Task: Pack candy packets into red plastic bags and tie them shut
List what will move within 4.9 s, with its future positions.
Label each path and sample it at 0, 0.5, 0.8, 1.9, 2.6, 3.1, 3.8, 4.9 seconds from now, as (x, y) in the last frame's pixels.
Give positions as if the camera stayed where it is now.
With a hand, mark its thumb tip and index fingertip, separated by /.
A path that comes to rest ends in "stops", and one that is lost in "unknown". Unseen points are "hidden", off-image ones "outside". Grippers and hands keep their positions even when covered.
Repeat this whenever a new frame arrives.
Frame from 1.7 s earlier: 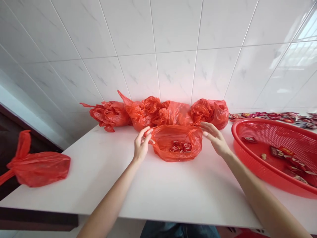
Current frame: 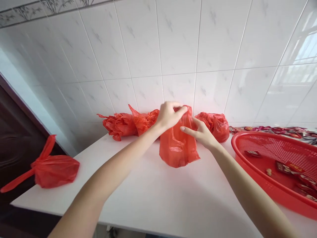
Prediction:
red plastic bag with candy packets: (178, 142) (174, 143) (181, 141) (180, 147) (175, 144) (181, 148) (185, 143) (185, 152)
left hand: (185, 104)/(181, 113) (170, 109)/(169, 107) (152, 118)/(150, 113) (164, 122)/(160, 128) (159, 116)/(158, 119) (184, 116)/(185, 119) (171, 104)/(174, 106) (189, 124)/(191, 120)
right hand: (181, 126)/(179, 120) (194, 118)/(190, 124) (203, 118)/(201, 120) (206, 118)/(195, 122) (198, 126)/(198, 133) (191, 122)/(196, 132) (200, 119)/(191, 123) (184, 126)/(191, 134)

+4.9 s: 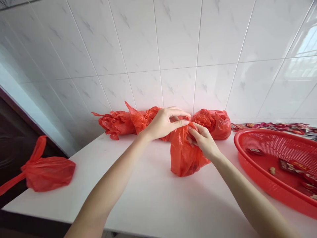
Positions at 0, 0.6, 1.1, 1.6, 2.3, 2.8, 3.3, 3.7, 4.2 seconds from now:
red plastic bag with candy packets: (186, 153) (187, 154) (182, 154) (182, 155) (183, 155) (185, 158) (179, 154) (192, 154) (194, 155)
left hand: (191, 123)/(192, 119) (190, 125)/(173, 134) (185, 125)/(187, 129) (175, 135)/(177, 135) (188, 136)/(187, 134) (186, 119)/(184, 128) (183, 119)/(182, 126) (193, 141)/(188, 125) unknown
right hand: (185, 126)/(192, 134) (188, 139)/(194, 141) (187, 136)/(187, 129) (195, 146)/(197, 148) (190, 127)/(192, 129) (178, 147)/(175, 143) (178, 143)/(178, 146) (185, 133)/(188, 139) (185, 134)/(188, 142)

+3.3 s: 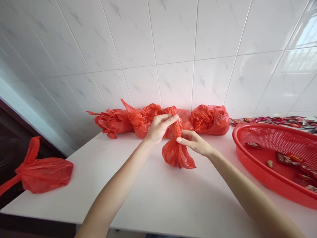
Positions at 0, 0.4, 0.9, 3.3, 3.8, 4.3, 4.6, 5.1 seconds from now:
red plastic bag with candy packets: (177, 151) (190, 150) (192, 151) (77, 156) stops
empty red plastic bag: hidden hidden hidden hidden (204, 115) (195, 110) (190, 107) (186, 127)
left hand: (180, 115)/(179, 122) (191, 138)/(186, 121) unknown
right hand: (176, 140)/(176, 143) (183, 130)/(185, 136) (182, 130)/(186, 139) (193, 172)/(189, 175) (193, 177)/(186, 177) (192, 176)/(187, 177) (193, 174)/(188, 176) (196, 174)/(189, 176)

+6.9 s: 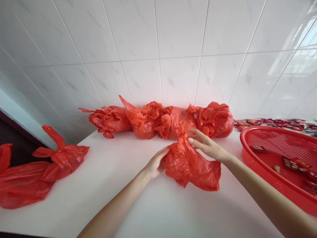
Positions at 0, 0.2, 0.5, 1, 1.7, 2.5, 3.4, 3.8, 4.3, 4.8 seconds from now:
empty red plastic bag: (191, 165) (188, 171) (185, 159) (184, 157) (187, 163) (197, 150) (189, 164) (183, 168) (184, 163) (183, 166)
left hand: (172, 150)/(178, 150) (171, 149)/(176, 148) (159, 140)/(160, 140) (178, 163)/(182, 165) (175, 157)/(176, 154) (166, 159)/(171, 143) (184, 170)/(184, 173) (173, 168)/(173, 167) (168, 171)/(171, 159) (164, 183)/(177, 163)
right hand: (189, 134)/(187, 127) (190, 161)/(183, 152) (206, 162)/(201, 163) (206, 165)/(197, 158) (200, 181)/(184, 176) (220, 155)/(219, 145) (199, 162)/(194, 154) (200, 170)/(195, 162) (203, 162)/(198, 154) (197, 167)/(198, 163)

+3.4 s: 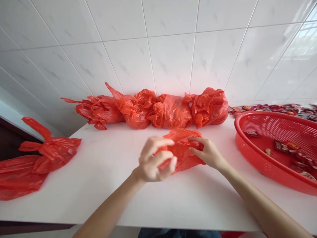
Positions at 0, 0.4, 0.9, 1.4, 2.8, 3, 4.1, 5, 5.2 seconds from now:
empty red plastic bag: (181, 149) (175, 153) (176, 149) (176, 152) (181, 156) (179, 155) (182, 157) stops
left hand: (173, 155)/(173, 158) (165, 154)/(166, 153) (160, 158)/(164, 146) (156, 168)/(169, 149) (166, 157)/(165, 163) (164, 159)/(160, 163) (170, 167)/(172, 148) (166, 166)/(168, 155) (169, 164)/(171, 159)
right hand: (191, 147)/(186, 141) (192, 155)/(188, 148) (195, 148)/(190, 139) (189, 152)/(191, 148) (194, 153)/(193, 158) (196, 158)/(196, 157) (198, 162)/(196, 154) (197, 159)/(199, 153) (198, 157)/(194, 153)

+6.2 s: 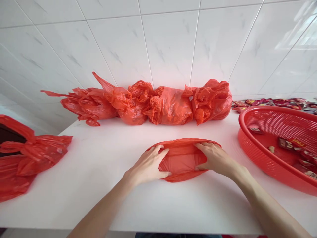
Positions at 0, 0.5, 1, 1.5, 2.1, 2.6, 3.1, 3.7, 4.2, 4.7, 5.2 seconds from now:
empty red plastic bag: (183, 159) (185, 160) (184, 159) (186, 155) (184, 153) stops
left hand: (169, 172)/(169, 155) (173, 165)/(173, 161) (171, 170)/(169, 158) (175, 162)/(177, 153) (173, 161)/(171, 146) (173, 162)/(168, 145) (173, 163)/(168, 147) (173, 163)/(168, 146) (173, 163)/(169, 146) (173, 161)/(170, 146) (171, 155)/(175, 152)
right hand: (197, 166)/(194, 150) (197, 158)/(193, 158) (197, 161)/(197, 155) (191, 161)/(188, 153) (193, 160)/(191, 143) (194, 161)/(190, 144) (194, 161)/(190, 145) (194, 161)/(191, 145) (194, 160)/(190, 145) (194, 160)/(189, 143) (194, 158)/(190, 145)

